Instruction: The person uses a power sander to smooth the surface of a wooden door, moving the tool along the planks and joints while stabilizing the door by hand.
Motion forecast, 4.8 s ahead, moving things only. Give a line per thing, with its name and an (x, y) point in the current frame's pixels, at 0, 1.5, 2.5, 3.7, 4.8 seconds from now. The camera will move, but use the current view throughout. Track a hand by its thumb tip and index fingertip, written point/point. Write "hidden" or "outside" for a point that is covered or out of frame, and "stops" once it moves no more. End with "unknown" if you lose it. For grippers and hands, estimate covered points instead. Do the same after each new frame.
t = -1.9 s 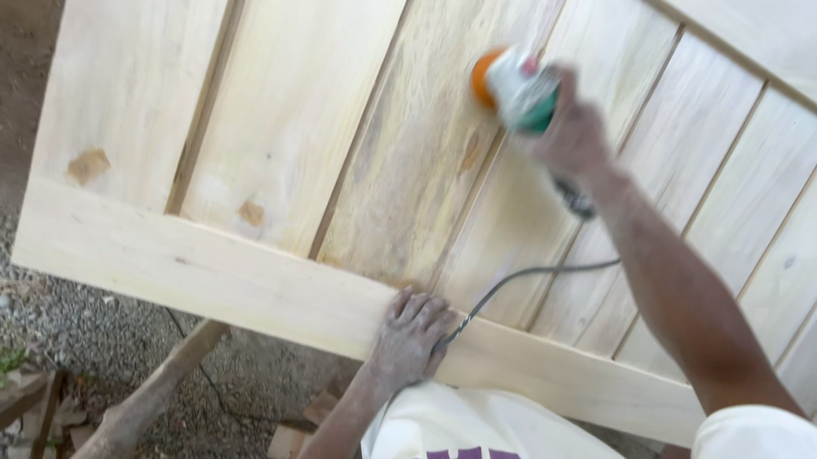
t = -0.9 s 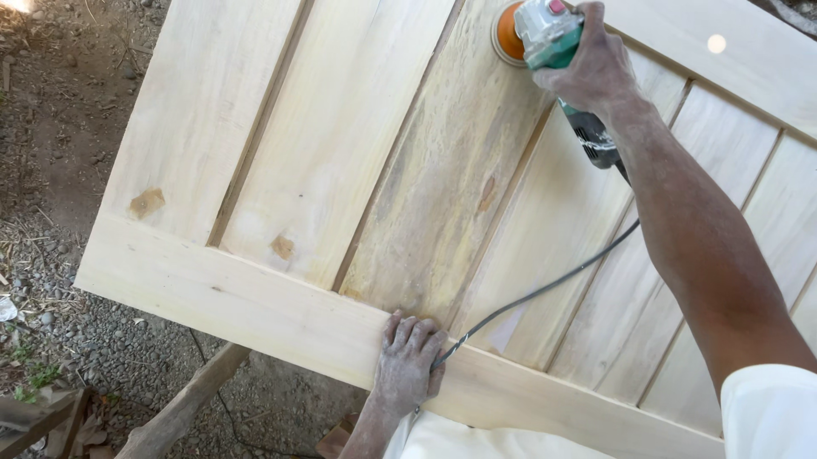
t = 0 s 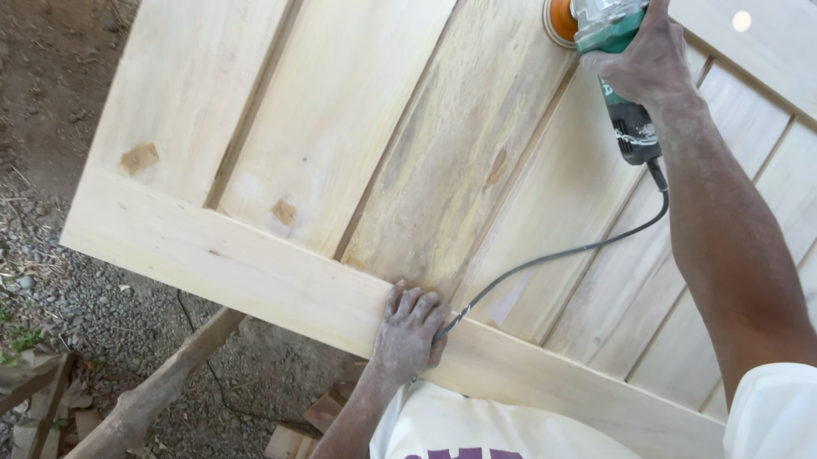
green corded power sander with orange disc: (611, 38) (483, 234) (584, 106) (545, 136) (559, 38)
left hand: (443, 333)/(445, 306) (454, 367)/(454, 358) (456, 362)/(452, 349) (459, 357)/(456, 343) (464, 355)/(459, 342)
right hand: (587, 60)/outside (484, 254)/(499, 199) (545, 84)/(582, 17) (534, 157)/(562, 103) (535, 60)/outside

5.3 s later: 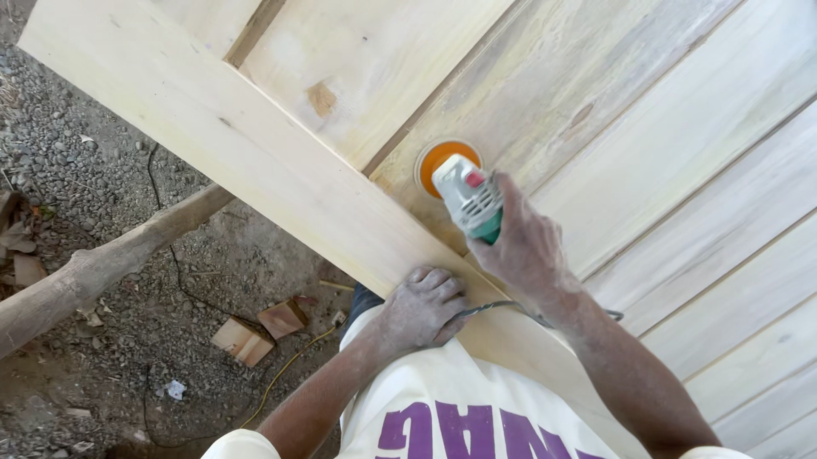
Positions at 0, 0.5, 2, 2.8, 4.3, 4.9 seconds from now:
green corded power sander with orange disc: (479, 214) (498, 181) (470, 237) (477, 213) (546, 155) (494, 119)
left hand: (466, 323)/(463, 307) (465, 325)/(461, 309) (471, 332)/(461, 317) (479, 329)/(475, 312) (476, 323)/(475, 310) (409, 294)/(405, 284)
right hand: (472, 233)/(498, 175) (486, 206)/(521, 140) (457, 254)/(487, 194) (471, 232)/(501, 167) (535, 179)/(579, 112) (476, 143)/(519, 80)

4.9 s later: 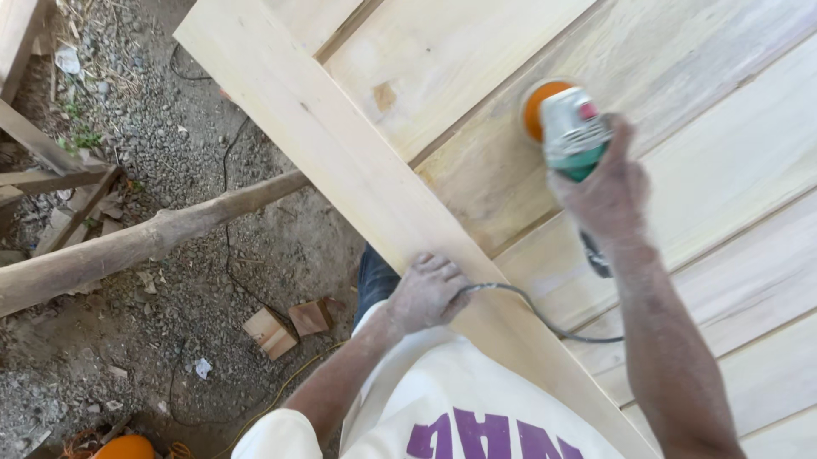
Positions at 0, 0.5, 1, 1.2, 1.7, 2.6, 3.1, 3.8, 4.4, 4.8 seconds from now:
green corded power sander with orange disc: (576, 150) (492, 185) (512, 139) (468, 184) (467, 196) (460, 191) (454, 183) (447, 186) (492, 170) (469, 185)
left hand: (467, 300)/(465, 290) (413, 259)/(408, 245) (410, 248)/(404, 235) (412, 254)/(404, 241) (408, 281)/(404, 265) (402, 269)/(398, 257) (405, 278)/(400, 265) (414, 270)/(411, 261) (425, 280)/(422, 270) (426, 277)/(424, 269)
right hand: (555, 169)/(607, 118) (476, 203)/(512, 146) (489, 155)/(535, 100) (458, 202)/(493, 146) (453, 210)/(490, 157) (451, 205)/(486, 156) (443, 200)/(478, 149) (442, 206)/(473, 148) (485, 191)/(519, 138) (464, 205)/(493, 154)

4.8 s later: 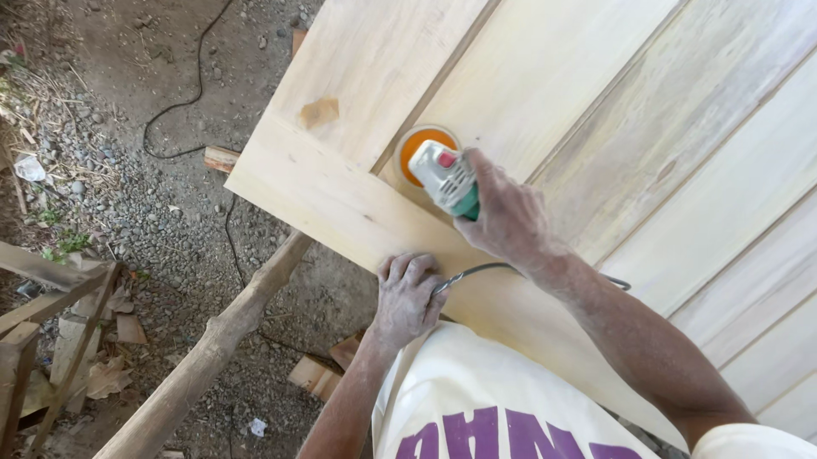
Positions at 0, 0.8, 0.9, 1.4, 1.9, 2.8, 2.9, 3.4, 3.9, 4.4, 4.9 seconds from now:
green corded power sander with orange disc: (457, 191) (525, 152) (500, 183) (547, 163) outside outside outside (675, 6) (637, 57) (581, 142) (682, 56)
left hand: (446, 292)/(442, 284) (452, 294)/(446, 287) (453, 298)/(449, 291) (465, 332)/(453, 321) (467, 324)/(466, 303) (459, 329)/(463, 308) (462, 329)/(464, 308) (461, 326)/(463, 305) (465, 330)/(469, 310) (467, 326)/(471, 306) (469, 323)/(471, 304)
right hand: (459, 211)/(470, 154) (508, 171)/(545, 115) (495, 202)/(524, 143) (536, 185)/(572, 131) outside outside outside (640, 35)/outside (606, 86)/(671, 19) (560, 163)/(613, 109) (647, 80)/(728, 18)

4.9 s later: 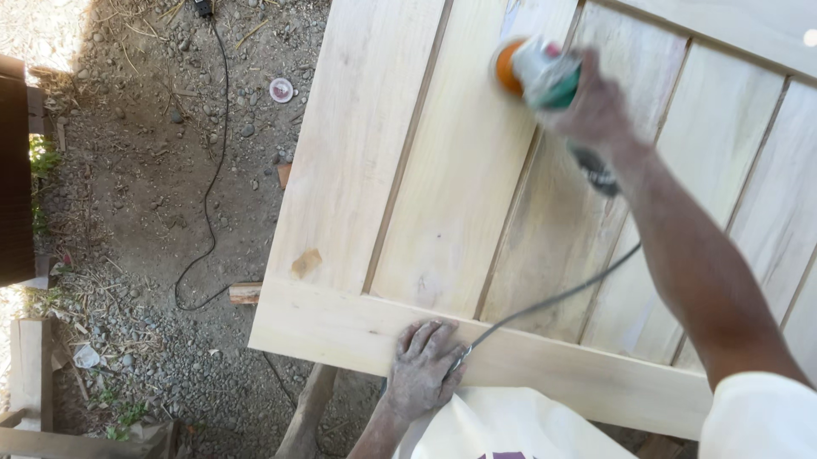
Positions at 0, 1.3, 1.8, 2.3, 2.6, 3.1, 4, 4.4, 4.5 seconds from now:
green corded power sander with orange disc: (554, 87) (510, 241) (529, 231) (571, 108) (478, 229) (502, 164) (387, 267) (363, 277) (365, 276)
left hand: (463, 366)/(461, 347) (472, 376)/(471, 357) (469, 376)/(469, 354) (467, 362)/(468, 341) (472, 367)/(469, 346) (459, 367)/(457, 346) (437, 376)/(429, 348) (435, 370)/(427, 342) (434, 370)/(427, 342)
right hand: (536, 112)/(573, 50) (505, 259)/(525, 210) (528, 254)/(545, 198) (532, 116)/(561, 53) (478, 246)/(487, 189) (498, 187)/(511, 130) (393, 280)/(374, 233) (375, 284)/(348, 240) (380, 284)/(352, 239)

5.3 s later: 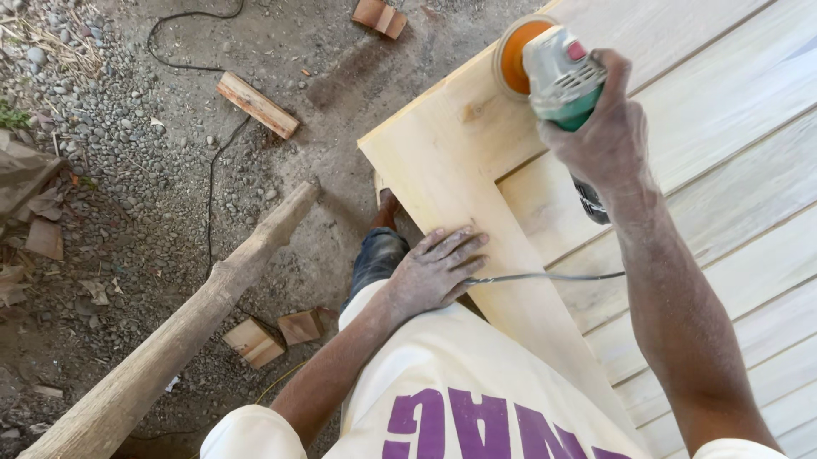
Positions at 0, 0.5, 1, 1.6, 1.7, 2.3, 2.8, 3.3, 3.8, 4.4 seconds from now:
green corded power sander with orange disc: (568, 97) (541, 187) (750, 81) outside outside (562, 193) outside (682, 109) (548, 189) (723, 94)
left hand: (470, 284)/(483, 256) (464, 259)/(475, 234) (465, 277)/(487, 253) (502, 308)/(521, 287) (500, 310)/(520, 289) (495, 327)/(516, 305) (512, 323)/(538, 302) (521, 310)/(539, 290) (523, 307)/(532, 286) (523, 296)/(535, 282)
right hand: (545, 118)/(595, 62) (533, 207)/(571, 147) (710, 110)/(801, 49) outside (767, 56)/outside (563, 213)/(593, 161) (800, 24)/outside unknown

